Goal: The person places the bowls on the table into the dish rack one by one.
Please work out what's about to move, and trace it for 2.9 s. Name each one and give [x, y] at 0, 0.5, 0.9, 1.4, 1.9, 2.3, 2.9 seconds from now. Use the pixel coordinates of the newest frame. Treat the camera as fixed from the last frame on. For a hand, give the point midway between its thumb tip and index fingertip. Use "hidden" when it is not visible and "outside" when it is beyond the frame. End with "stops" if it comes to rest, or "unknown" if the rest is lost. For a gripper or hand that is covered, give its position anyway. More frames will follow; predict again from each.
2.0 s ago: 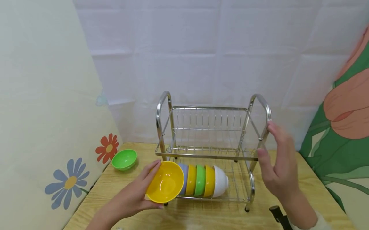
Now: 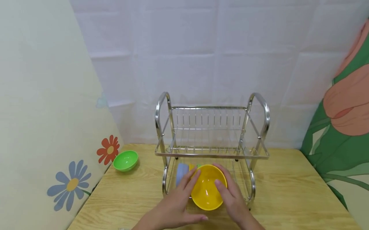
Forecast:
yellow plastic bowl: [208, 187] [223, 184] [233, 180] [237, 178] [235, 177] [234, 174] [230, 172]
left hand: [197, 193] [183, 185] [165, 174] [146, 154] [146, 133] [153, 118] [162, 106]
right hand: [208, 171] [219, 167] [228, 165] [231, 164] [227, 165] [225, 165] [219, 167]

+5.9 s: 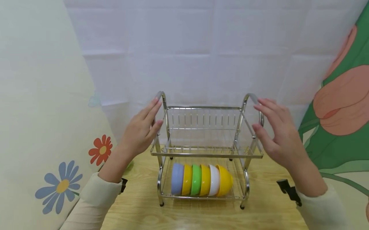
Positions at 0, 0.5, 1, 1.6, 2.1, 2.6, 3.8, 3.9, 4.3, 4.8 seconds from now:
green plastic bowl: [129, 165] [129, 165] [129, 165] [129, 165] [129, 165] [129, 165] [118, 163] stops

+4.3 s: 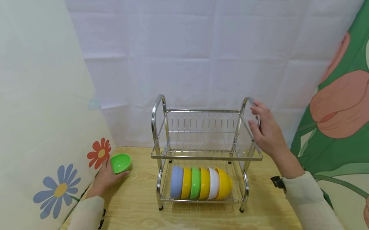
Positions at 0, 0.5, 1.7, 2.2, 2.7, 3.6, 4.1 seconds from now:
green plastic bowl: [120, 164] [121, 164] [118, 162] [115, 160] [113, 159] [121, 167] [133, 172]
left hand: [113, 165] [113, 166] [110, 163] [108, 160] [106, 159] [116, 168] [127, 174]

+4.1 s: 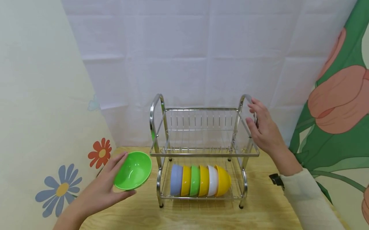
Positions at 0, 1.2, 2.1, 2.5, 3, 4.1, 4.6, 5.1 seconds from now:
green plastic bowl: [133, 171] [165, 176] [184, 181] [192, 181] [199, 181] [208, 183] [218, 180] [228, 176]
left hand: [127, 173] [158, 178] [176, 182] [185, 183] [190, 183] [188, 181] [164, 172] [144, 157]

